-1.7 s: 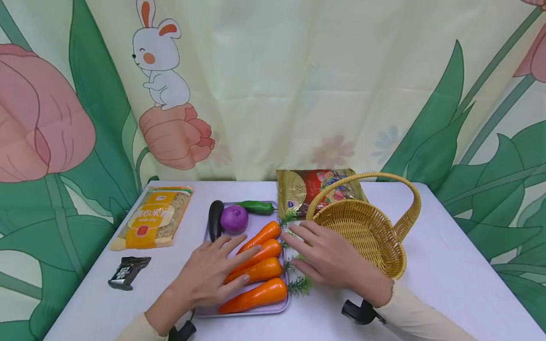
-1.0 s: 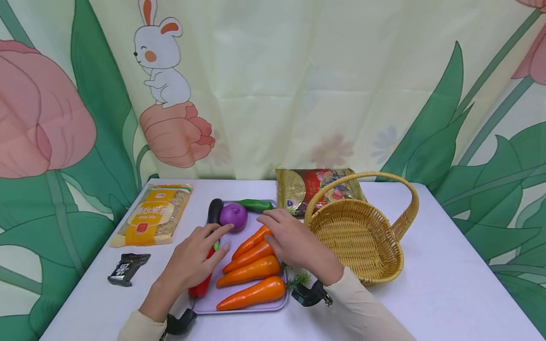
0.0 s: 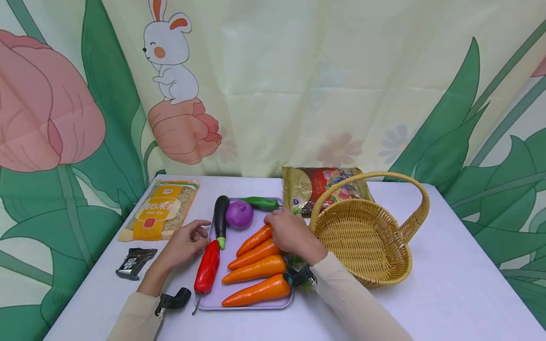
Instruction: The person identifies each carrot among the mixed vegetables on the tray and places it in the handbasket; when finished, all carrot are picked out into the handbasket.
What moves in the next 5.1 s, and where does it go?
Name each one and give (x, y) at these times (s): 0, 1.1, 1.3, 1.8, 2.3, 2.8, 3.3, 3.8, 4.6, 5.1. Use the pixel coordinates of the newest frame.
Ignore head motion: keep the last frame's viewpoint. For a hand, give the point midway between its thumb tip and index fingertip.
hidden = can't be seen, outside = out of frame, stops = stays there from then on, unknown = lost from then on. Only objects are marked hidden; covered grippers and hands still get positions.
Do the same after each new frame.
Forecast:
orange toy carrot: (258, 238) (253, 229) (252, 228) (250, 231) (261, 238) (288, 237) (320, 234) (340, 230) (337, 228) (336, 227)
right hand: (272, 226) (265, 229) (265, 227) (265, 230) (279, 236) (304, 236) (335, 235) (356, 227) (349, 225) (346, 225)

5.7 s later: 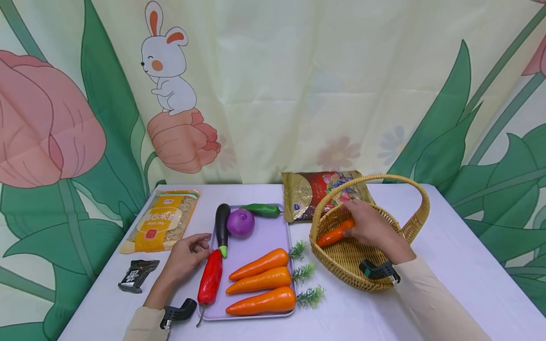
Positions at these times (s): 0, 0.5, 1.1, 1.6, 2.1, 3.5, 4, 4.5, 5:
orange toy carrot: (260, 263) (260, 263) (260, 263) (260, 263) (259, 264) (258, 260) (255, 251) (260, 244) (282, 242)
right hand: (345, 223) (342, 223) (329, 240) (296, 254) (278, 257) (275, 258) (272, 247) (279, 243) (303, 241)

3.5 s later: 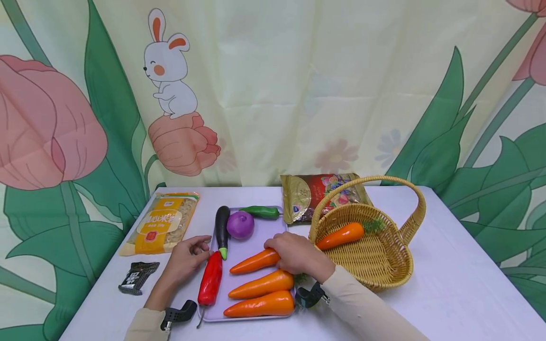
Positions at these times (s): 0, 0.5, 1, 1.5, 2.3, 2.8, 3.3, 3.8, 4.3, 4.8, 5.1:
orange toy carrot: (258, 261) (255, 252) (259, 246) (281, 244) (324, 244) (342, 243) (347, 246) (343, 242) stops
right hand: (274, 259) (272, 248) (279, 243) (302, 241) (343, 242) (363, 239) (365, 243) (354, 243) stops

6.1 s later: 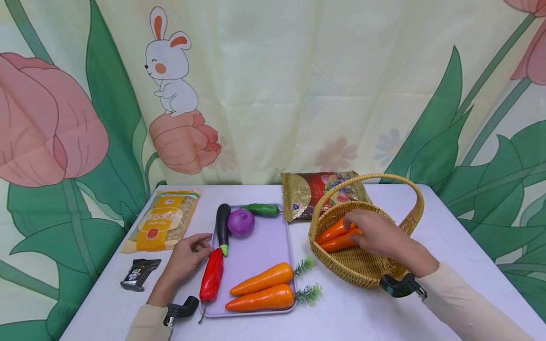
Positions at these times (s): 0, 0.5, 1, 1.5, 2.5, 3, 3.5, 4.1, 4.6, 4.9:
orange toy carrot: (264, 278) (264, 278) (264, 278) (262, 280) (259, 272) (258, 266) (269, 251) (306, 238) (335, 234) (346, 236)
right hand: (351, 236) (325, 249) (291, 267) (278, 276) (279, 269) (278, 262) (289, 251) (326, 241) (355, 237) (366, 240)

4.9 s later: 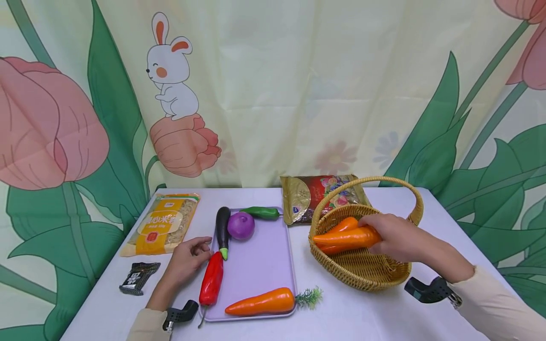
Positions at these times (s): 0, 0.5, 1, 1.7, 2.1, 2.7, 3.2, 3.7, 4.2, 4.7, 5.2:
orange toy carrot: (346, 239) (356, 243) (357, 253) stops
right hand: (366, 243) (376, 248) (373, 256) (370, 261) (375, 257) (356, 251) (329, 262) (301, 280) (286, 305) (282, 311) (285, 299)

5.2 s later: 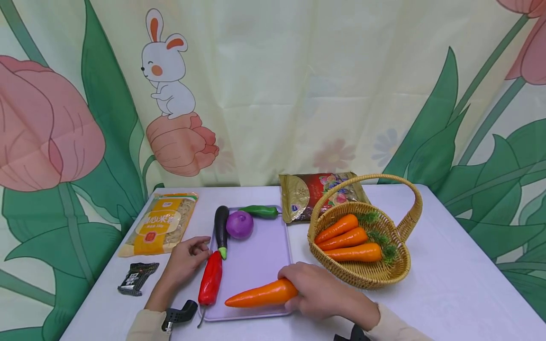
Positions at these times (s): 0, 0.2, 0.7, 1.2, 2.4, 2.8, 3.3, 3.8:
orange toy carrot: (263, 295) (271, 286) (310, 261) (338, 247) (368, 249) (366, 258) (365, 261) (361, 264)
right hand: (285, 298) (293, 290) (329, 263) (357, 250) (391, 249) (386, 260) (384, 264) (379, 269)

